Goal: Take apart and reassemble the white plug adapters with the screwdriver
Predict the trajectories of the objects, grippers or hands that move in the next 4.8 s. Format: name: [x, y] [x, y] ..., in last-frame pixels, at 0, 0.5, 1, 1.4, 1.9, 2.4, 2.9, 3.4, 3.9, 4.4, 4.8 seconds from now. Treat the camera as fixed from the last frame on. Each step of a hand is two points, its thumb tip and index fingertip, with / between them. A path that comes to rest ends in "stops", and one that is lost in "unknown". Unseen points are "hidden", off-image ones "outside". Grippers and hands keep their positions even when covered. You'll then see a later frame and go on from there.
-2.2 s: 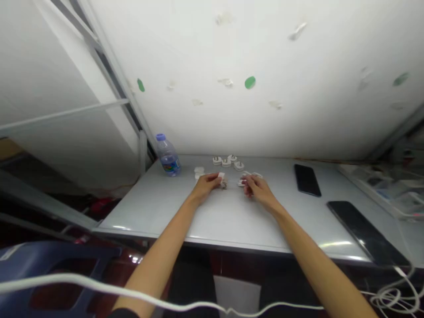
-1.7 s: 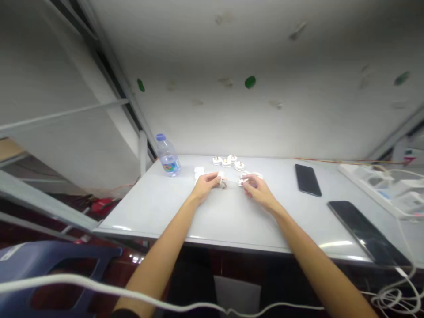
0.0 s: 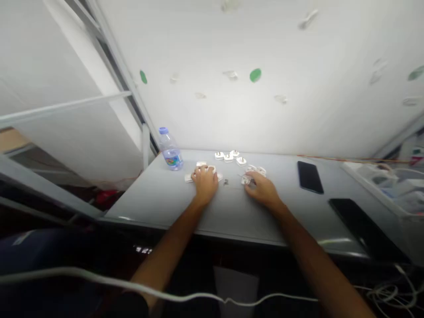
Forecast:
small purple-handled screwdriver: [248, 184] [250, 179] [259, 174] [260, 172] [254, 174] [253, 174] [251, 173] [248, 175] stops
white plug adapter: [241, 160] [241, 160] [237, 164] [233, 168] [221, 170] stops
left hand: [215, 173]/[214, 169] [219, 173]/[214, 165] [242, 170]/[243, 163] [238, 172]/[233, 167] [228, 176]/[224, 166] [230, 174]/[226, 170] [231, 172]/[231, 170] [226, 167]/[229, 171] [225, 166]/[225, 177] stops
right hand: [248, 185]/[244, 175] [251, 181]/[246, 171] [255, 175]/[254, 168] [255, 171]/[256, 167] [253, 168]/[253, 174] [252, 169]/[251, 176] [250, 168]/[250, 176] [248, 171]/[248, 176] [244, 175]/[245, 177] [242, 176]/[245, 177] [245, 173]/[247, 174]

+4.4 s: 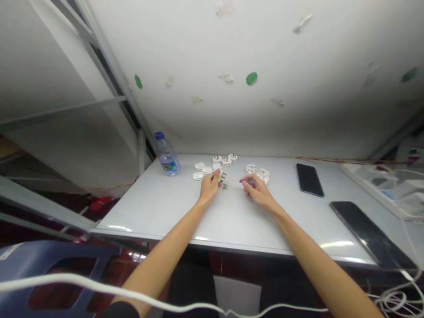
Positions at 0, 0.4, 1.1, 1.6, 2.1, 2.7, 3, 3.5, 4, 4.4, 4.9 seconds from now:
small purple-handled screwdriver: [244, 181] [245, 180] [245, 181] [244, 176] [241, 191] [244, 189] [247, 188] [248, 185] [254, 179] [258, 176] [253, 178]
white plug adapter: [221, 175] [221, 175] [220, 175] [221, 174] [235, 183] [244, 185] stops
white plug adapter: [227, 161] [227, 161] [227, 161] [227, 161] [227, 161] [227, 161] [227, 161] [227, 161] [227, 167] [225, 174] [224, 178]
left hand: [221, 169]/[224, 177] [222, 170]/[224, 179] [222, 171]/[224, 177] [222, 172]/[221, 168] [237, 179]/[237, 178] [219, 174]/[221, 176] [214, 177]/[214, 177] [220, 177]/[220, 170] [228, 174]/[227, 168] [227, 179]/[225, 169] [226, 182]/[226, 171]
right hand: [241, 181]/[244, 182] [244, 178]/[246, 178] [244, 182]/[243, 180] [247, 178]/[248, 176] [235, 192]/[236, 181] [241, 191]/[239, 182] [247, 191]/[243, 182] [246, 186]/[246, 178] [251, 182]/[246, 175] [254, 172]/[253, 174] [251, 173]/[249, 179]

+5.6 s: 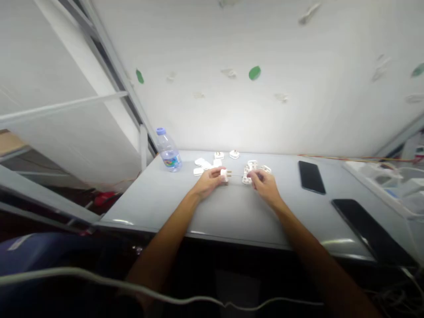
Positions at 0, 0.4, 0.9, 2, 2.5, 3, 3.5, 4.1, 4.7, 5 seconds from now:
small purple-handled screwdriver: [250, 176] [247, 177] [248, 177] [245, 178] [247, 183] [242, 188] [244, 186] [253, 172] [261, 171] [266, 171]
white plug adapter: [225, 175] [223, 173] [224, 174] [220, 171] [233, 178] [239, 186] [244, 182] stops
white plug adapter: [219, 155] [219, 155] [219, 155] [219, 155] [219, 155] [219, 155] [219, 155] [219, 154] [230, 162] [231, 162]
left hand: [227, 178]/[227, 169] [224, 175]/[225, 166] [225, 175]/[225, 167] [224, 173]/[221, 165] [233, 181]/[233, 172] [218, 172]/[220, 171] [216, 180]/[214, 171] [225, 162]/[221, 154] [232, 168]/[229, 162] [237, 168]/[230, 161]
right hand: [249, 172]/[248, 177] [248, 172]/[248, 178] [246, 174]/[247, 176] [244, 180]/[242, 177] [240, 184]/[240, 173] [240, 190]/[236, 181] [244, 186]/[242, 178] [253, 176]/[246, 169] [256, 170]/[256, 167] [262, 166]/[261, 169]

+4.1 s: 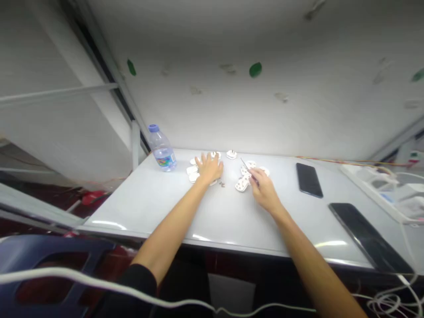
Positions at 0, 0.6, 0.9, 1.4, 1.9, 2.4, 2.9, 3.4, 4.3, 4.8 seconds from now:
small purple-handled screwdriver: [250, 174] [259, 173] [265, 173] [254, 175] [251, 177] [249, 177] stops
white plug adapter: [215, 155] [227, 163] [228, 163] [227, 175] [224, 174] stops
left hand: [221, 163]/[217, 154] [229, 169]/[226, 162] [234, 169]/[227, 161] [227, 182]/[227, 169] [225, 176]/[225, 168] stops
right hand: [251, 178]/[244, 171] [254, 172]/[254, 169] [260, 168]/[259, 170] [251, 171]/[250, 177] [250, 171]/[250, 177] [248, 173]/[248, 179] [247, 174]/[246, 180] [247, 174]/[246, 180] [247, 175]/[245, 178] [246, 176]/[244, 176]

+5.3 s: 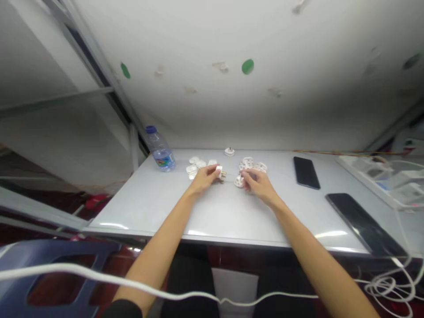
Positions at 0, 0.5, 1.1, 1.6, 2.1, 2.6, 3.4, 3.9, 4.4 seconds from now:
small purple-handled screwdriver: [244, 177] [248, 173] [257, 167] [235, 185] [241, 183] [246, 178] [259, 168] [265, 165] [253, 169]
white plug adapter: [220, 171] [220, 170] [226, 173] [232, 183] [237, 184] [243, 178] stops
white plug adapter: [229, 151] [229, 151] [229, 151] [229, 151] [229, 151] [229, 151] [230, 159] [230, 163] [223, 173]
right hand: [242, 173]/[239, 174] [246, 175]/[245, 173] [248, 174]/[246, 174] [232, 190]/[228, 178] [239, 187]/[235, 177] [243, 182]/[240, 173] [254, 167]/[256, 162] [264, 161]/[264, 162] [253, 165]/[254, 168]

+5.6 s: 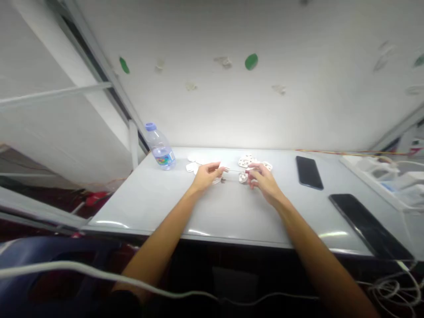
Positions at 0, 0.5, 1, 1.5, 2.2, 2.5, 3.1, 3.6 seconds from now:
small purple-handled screwdriver: [248, 171] [250, 171] [250, 172] [251, 171] [254, 170] [243, 181] [238, 184] [241, 181]
white plug adapter: [223, 170] [224, 169] [223, 169] [219, 164] [227, 169] [233, 177] [235, 185] [239, 180]
left hand: [226, 168]/[226, 166] [228, 169]/[227, 168] [226, 168]/[224, 166] [221, 167]/[218, 161] [231, 172]/[228, 164] [236, 183]/[234, 174] [219, 179]/[220, 172] [217, 183]/[213, 167]
right hand: [248, 168]/[249, 168] [249, 167]/[248, 168] [249, 168]/[248, 172] [246, 172]/[249, 174] [249, 172]/[246, 169] [236, 185]/[233, 176] [237, 190]/[231, 182] [243, 187]/[236, 176]

